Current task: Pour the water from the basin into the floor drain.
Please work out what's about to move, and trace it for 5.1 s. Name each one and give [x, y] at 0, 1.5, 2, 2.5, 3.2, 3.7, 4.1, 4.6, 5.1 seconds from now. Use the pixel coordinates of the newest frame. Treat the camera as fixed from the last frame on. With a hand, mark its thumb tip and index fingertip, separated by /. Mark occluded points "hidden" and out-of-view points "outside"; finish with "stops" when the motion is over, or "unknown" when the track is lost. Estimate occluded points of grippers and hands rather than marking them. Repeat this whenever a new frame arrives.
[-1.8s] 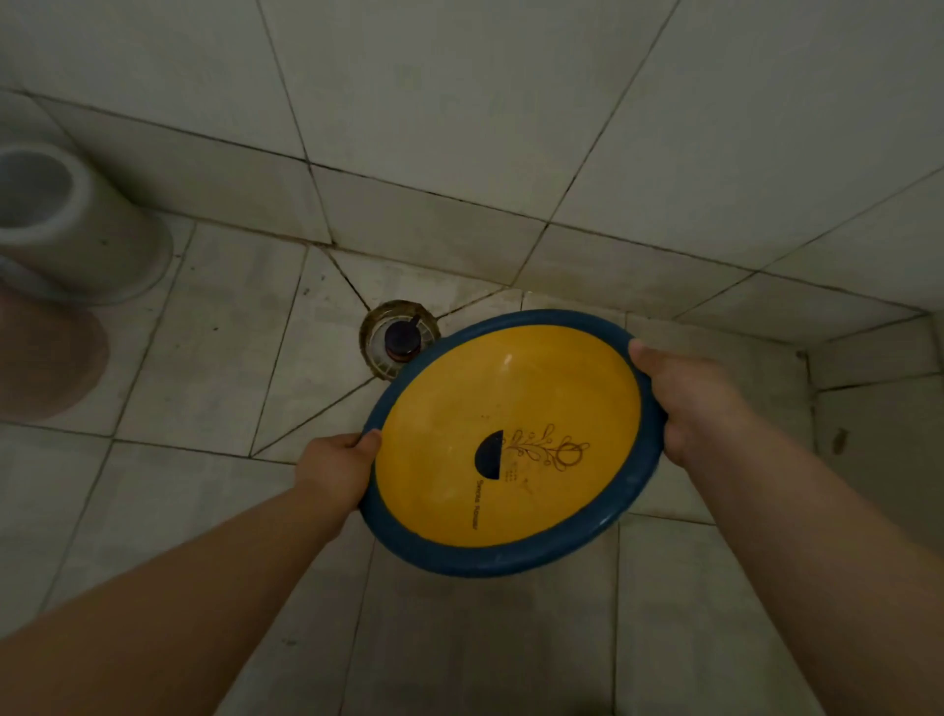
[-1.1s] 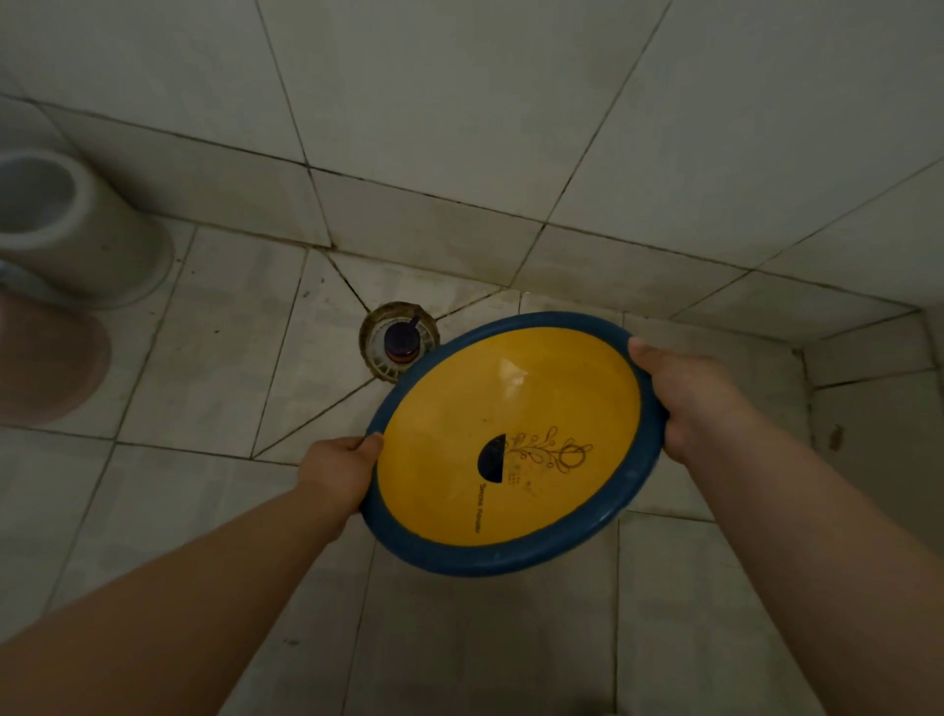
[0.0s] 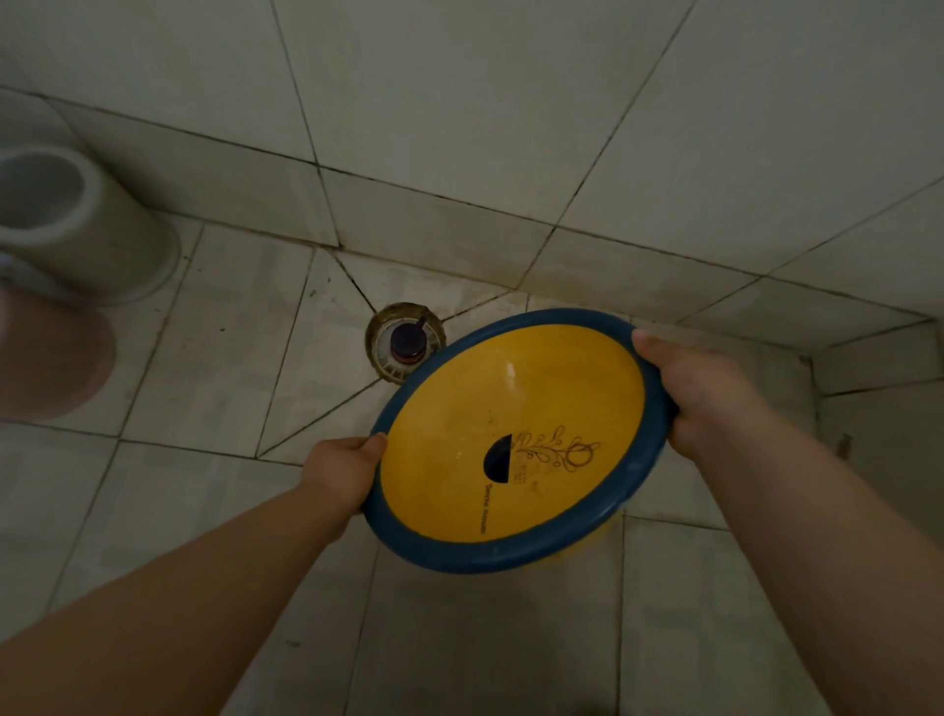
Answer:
yellow basin with blue rim: [518, 440] [515, 427] [513, 423] [510, 418] [506, 410] [503, 405] [495, 399] [494, 394] [493, 387]
right hand: [625, 330]/[623, 345] [626, 308]/[615, 315] [622, 303]/[612, 309] [620, 291]/[604, 300] [615, 274]/[603, 282] [609, 267]/[596, 276] [599, 257]/[590, 272] [595, 250]/[584, 265] [591, 234]/[575, 248]

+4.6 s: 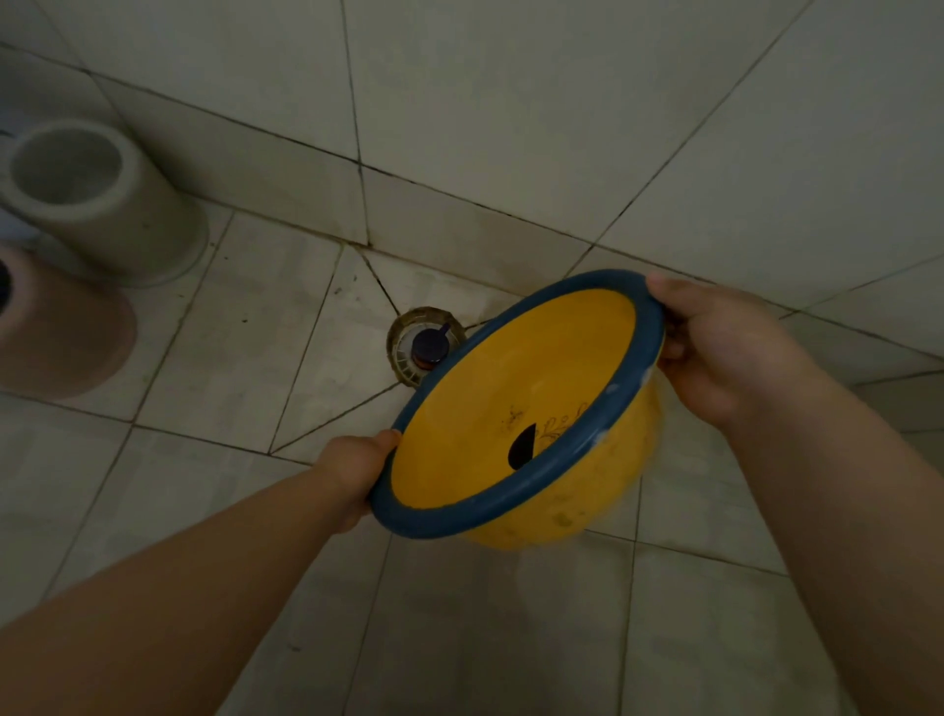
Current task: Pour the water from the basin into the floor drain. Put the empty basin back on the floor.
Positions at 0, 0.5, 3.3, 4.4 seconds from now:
yellow basin with blue rim: [522, 412] [522, 404] [522, 383] [566, 418]
left hand: [398, 431]/[404, 453] [398, 429]/[405, 453] [422, 429]/[427, 470] [416, 388]/[432, 379]
right hand: [643, 275]/[633, 290] [642, 259]/[625, 273] [559, 218]/[556, 227] [715, 404]/[700, 380]

